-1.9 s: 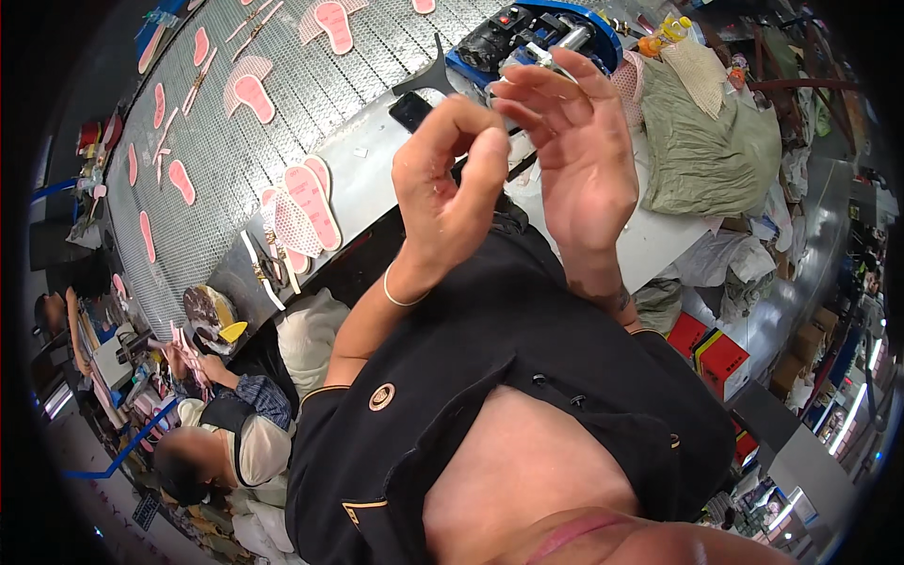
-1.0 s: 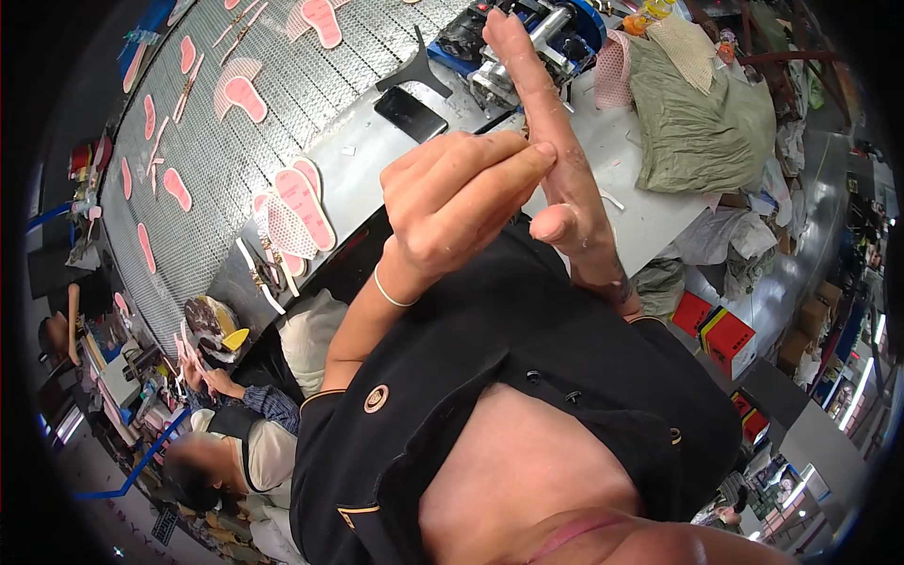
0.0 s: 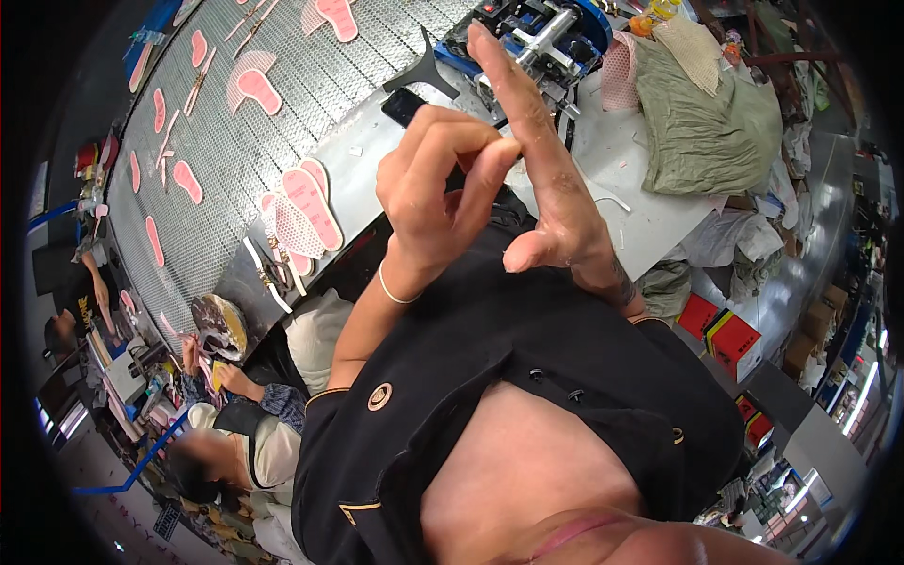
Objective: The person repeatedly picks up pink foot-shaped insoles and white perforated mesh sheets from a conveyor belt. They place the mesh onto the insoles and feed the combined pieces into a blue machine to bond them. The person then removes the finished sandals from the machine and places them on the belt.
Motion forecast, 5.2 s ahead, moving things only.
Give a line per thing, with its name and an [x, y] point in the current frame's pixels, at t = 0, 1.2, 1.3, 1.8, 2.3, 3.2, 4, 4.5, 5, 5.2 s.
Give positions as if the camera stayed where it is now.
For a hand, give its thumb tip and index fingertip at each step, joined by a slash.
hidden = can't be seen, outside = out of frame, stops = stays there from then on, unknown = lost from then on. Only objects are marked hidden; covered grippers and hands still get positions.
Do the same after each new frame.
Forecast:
pink perforated mesh sheet: [619, 75] [619, 75] [619, 75] [619, 75] [619, 75] [619, 75] [619, 75] [619, 75] [604, 50] [607, 64]
left hand: [512, 146]/[493, 128] [431, 80]/[481, 111] [436, 88]/[481, 110] [441, 93]/[480, 119] [463, 102]/[486, 106] [503, 195]/[494, 100] [432, 213]/[429, 181] [440, 227]/[444, 188] [419, 242]/[425, 204] [423, 245]/[429, 210]
right hand: [492, 290]/[484, 52] [522, 176]/[444, 88] [527, 175]/[446, 90] [515, 179]/[442, 85] [531, 165]/[434, 80] [415, 198]/[416, 85] [595, 102]/[592, 106] [595, 80]/[588, 81] [563, 82]/[591, 74] [582, 109]/[591, 104]

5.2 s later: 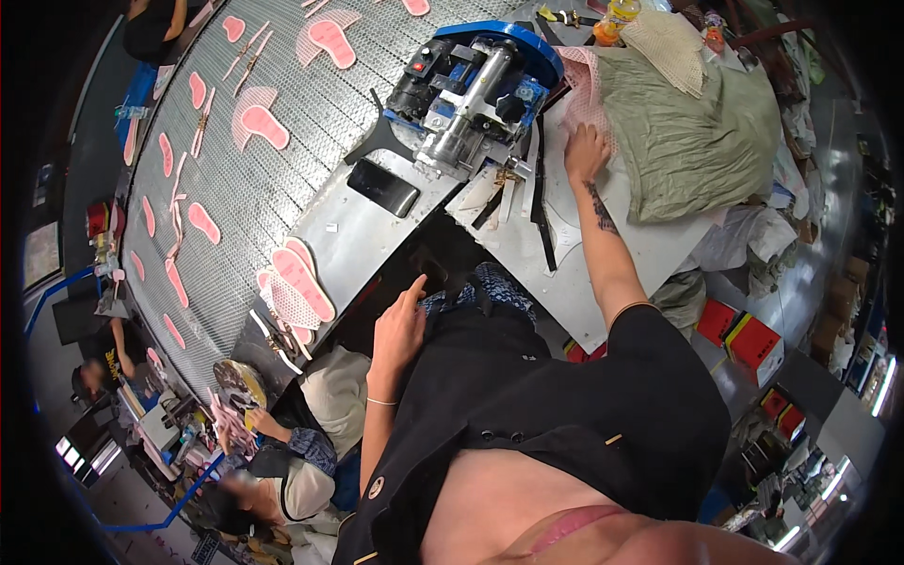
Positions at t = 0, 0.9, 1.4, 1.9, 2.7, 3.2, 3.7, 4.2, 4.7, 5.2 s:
pink perforated mesh sheet: [583, 99] [439, 340] [449, 275] [432, 257] [463, 247] [449, 245] [467, 242] [457, 227] [427, 207] [401, 192]
left hand: [421, 310]/[423, 277] [485, 250]/[493, 237] [470, 194]/[479, 209] [445, 184]/[453, 197] [452, 164]/[458, 179] [438, 174]/[445, 181] [458, 163]/[463, 176] [436, 156]/[445, 167] [433, 210]/[439, 211] [428, 198]/[442, 210]
right hand: [575, 136]/[583, 128] [514, 246]/[508, 244] [518, 240]/[515, 241] [496, 219]/[495, 222] [505, 215]/[503, 221] [496, 222]/[493, 226] [510, 226]/[504, 222] [498, 207]/[495, 208] [471, 174]/[478, 177] [454, 187]/[457, 192]

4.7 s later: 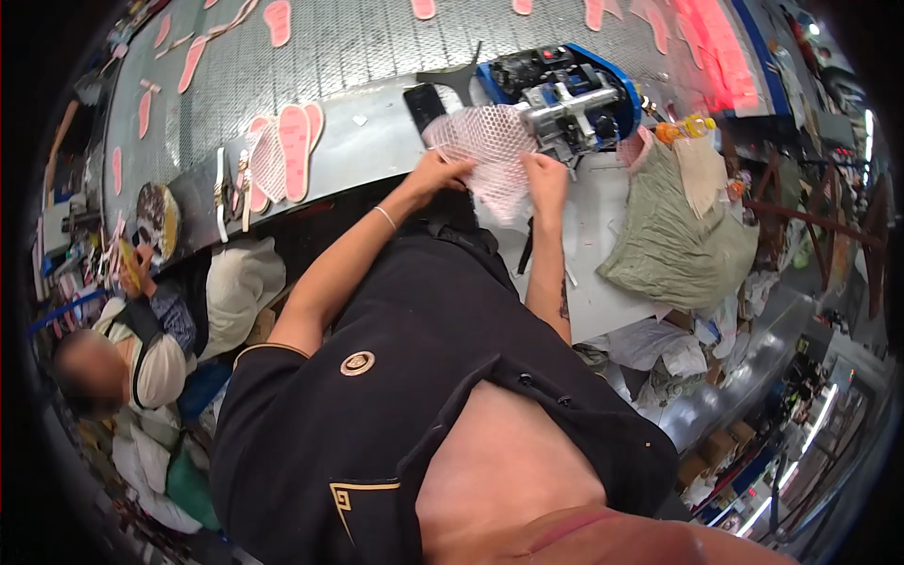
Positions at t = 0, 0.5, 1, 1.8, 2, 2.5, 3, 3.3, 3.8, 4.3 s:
pink perforated mesh sheet: [484, 151] [461, 129] [400, 111] [392, 21] outside outside stops
pink foot-shaped insole: [278, 21] [278, 21] [278, 21] [278, 21] outside outside outside [348, 9] stops
pink perforated mesh sheet: hidden hidden hidden hidden hidden hidden hidden hidden [627, 134] [682, 154]
left hand: [473, 160]/[474, 165] [469, 150]/[473, 167] [410, 142]/[402, 138] [313, 27]/[290, 21] [307, 36]/[281, 32] [313, 56]/[281, 50] [365, 48]/[345, 30] [389, 112]/[391, 113] [362, 161]/[367, 167] [417, 191]/[421, 190]
right hand: [522, 155]/[522, 161] [513, 152]/[508, 159] [406, 136]/[397, 130] [415, 17]/[401, 12] outside [362, 43]/[354, 49] [463, 191]/[457, 190] [512, 256]/[510, 251] [602, 169]/[620, 179] [694, 182]/[697, 184]

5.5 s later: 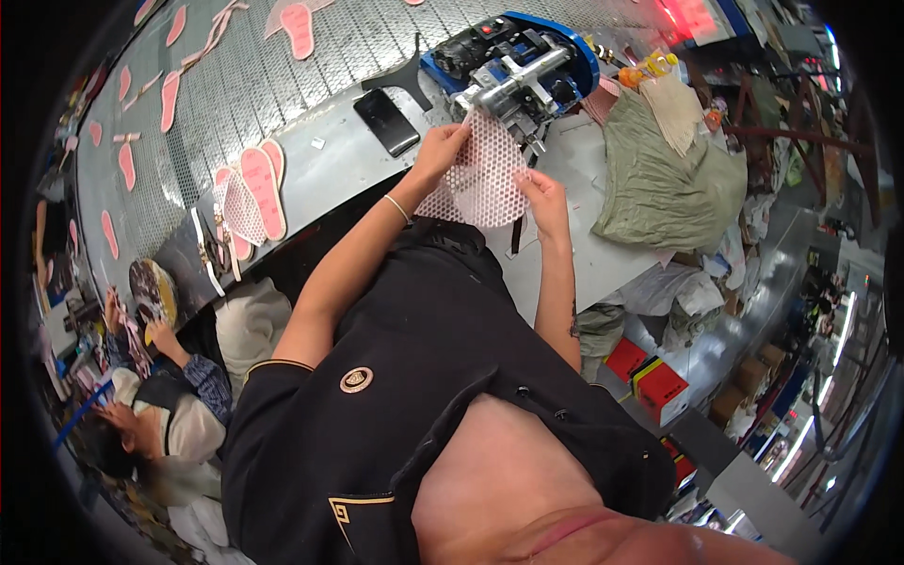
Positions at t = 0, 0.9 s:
pink perforated mesh sheet: [480, 175] [433, 130]
left hand: [468, 126]/[476, 140] [439, 147]/[456, 162]
right hand: [517, 176]/[509, 171] [500, 138]/[499, 137]

